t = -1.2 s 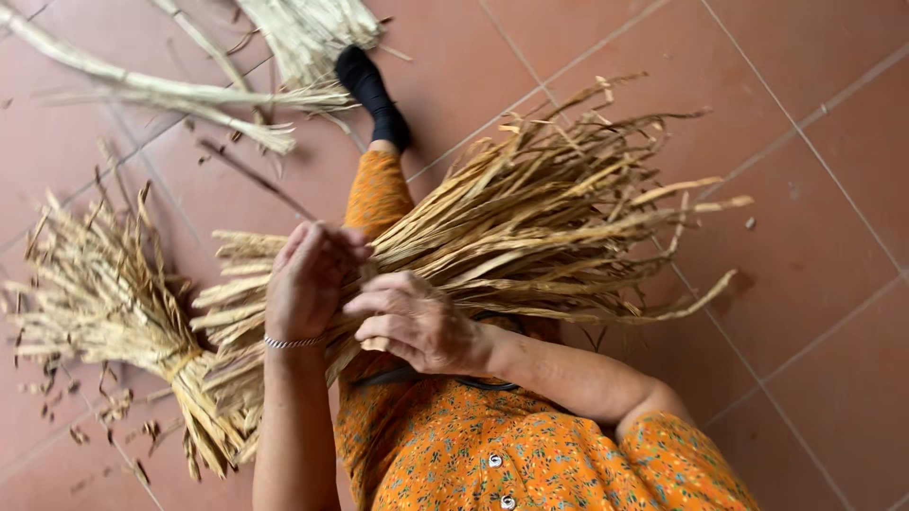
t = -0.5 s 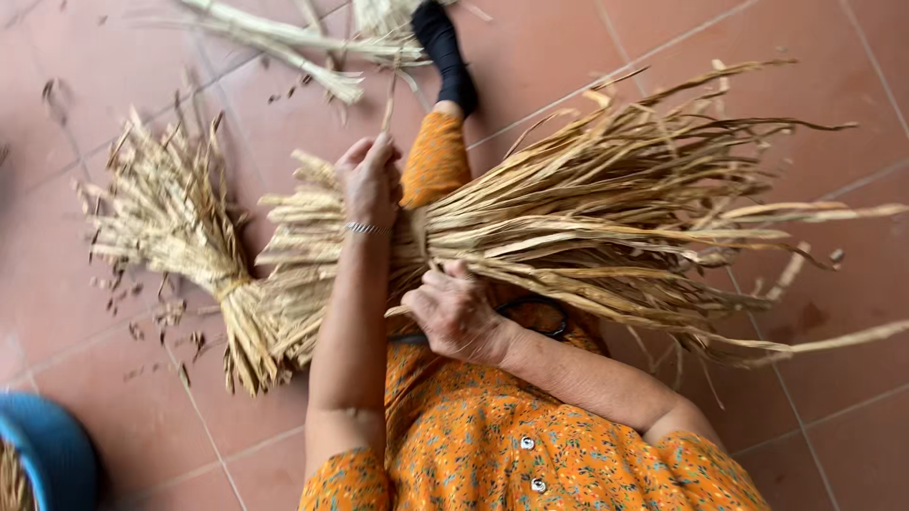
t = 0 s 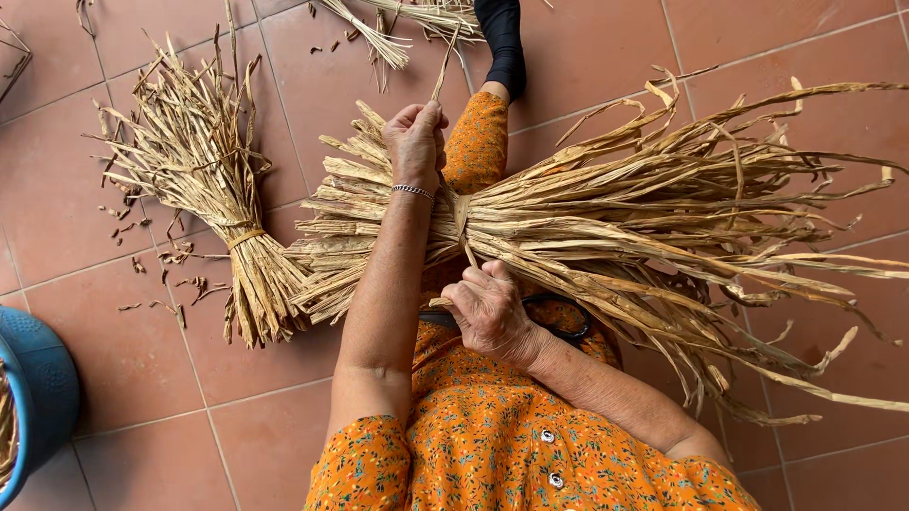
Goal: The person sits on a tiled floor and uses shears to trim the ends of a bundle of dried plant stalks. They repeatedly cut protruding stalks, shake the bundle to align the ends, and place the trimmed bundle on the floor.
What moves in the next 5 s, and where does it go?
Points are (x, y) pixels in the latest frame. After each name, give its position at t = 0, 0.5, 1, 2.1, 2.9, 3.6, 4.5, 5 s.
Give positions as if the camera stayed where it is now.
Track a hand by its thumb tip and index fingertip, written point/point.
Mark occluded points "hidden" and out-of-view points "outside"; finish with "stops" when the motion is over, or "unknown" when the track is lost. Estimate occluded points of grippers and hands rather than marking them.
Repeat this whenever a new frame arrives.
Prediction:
large tied bundle of dried stalks: (547, 227) (550, 221) (547, 222) (516, 223) (523, 225) (534, 219) (523, 180) (423, 244)
black-handled metal shears: (511, 315) (511, 315) (511, 315) (511, 315) (511, 315) (511, 315) (505, 330) (659, 323)
left hand: (435, 101)/(439, 122) (424, 102)/(438, 113) (463, 187)/(468, 184) (495, 229)/(485, 207) (509, 259)/(493, 244) (450, 240)/(431, 231) (458, 235)/(471, 153) (330, 302)/(322, 253)
right hand: (439, 301)/(446, 297) (471, 290)/(463, 288) (491, 261)/(489, 248) (497, 229)/(493, 217) (529, 221)/(532, 201) (536, 220)/(526, 214) (532, 337)/(518, 326) (638, 358)/(664, 293)

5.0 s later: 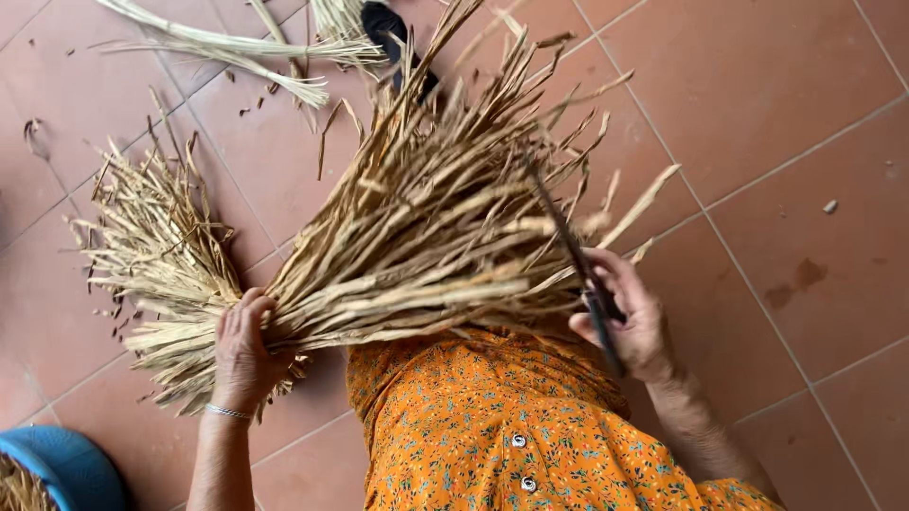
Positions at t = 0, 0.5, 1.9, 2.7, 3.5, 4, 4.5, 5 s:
large tied bundle of dried stalks: (372, 263) (372, 283) (391, 295) (381, 298) (381, 290) stops
black-handled metal shears: (585, 281) (501, 297) (553, 255) (520, 235) (622, 287) (498, 244) (521, 242) (518, 200)
left hand: (298, 342)/(273, 301) (331, 311)/(281, 225) (399, 178)/(385, 154) (411, 184)/(398, 160) (387, 170)/(391, 152) (421, 175)/(405, 153) (426, 178)/(402, 155) (421, 189)/(402, 158)
right hand: (572, 321)/(586, 250) (510, 325)/(506, 277) (590, 297)/(539, 248) (525, 261)/(505, 234) (663, 351)/(582, 260) (503, 274)/(486, 236) (523, 277)/(502, 230) (539, 234)/(498, 180)

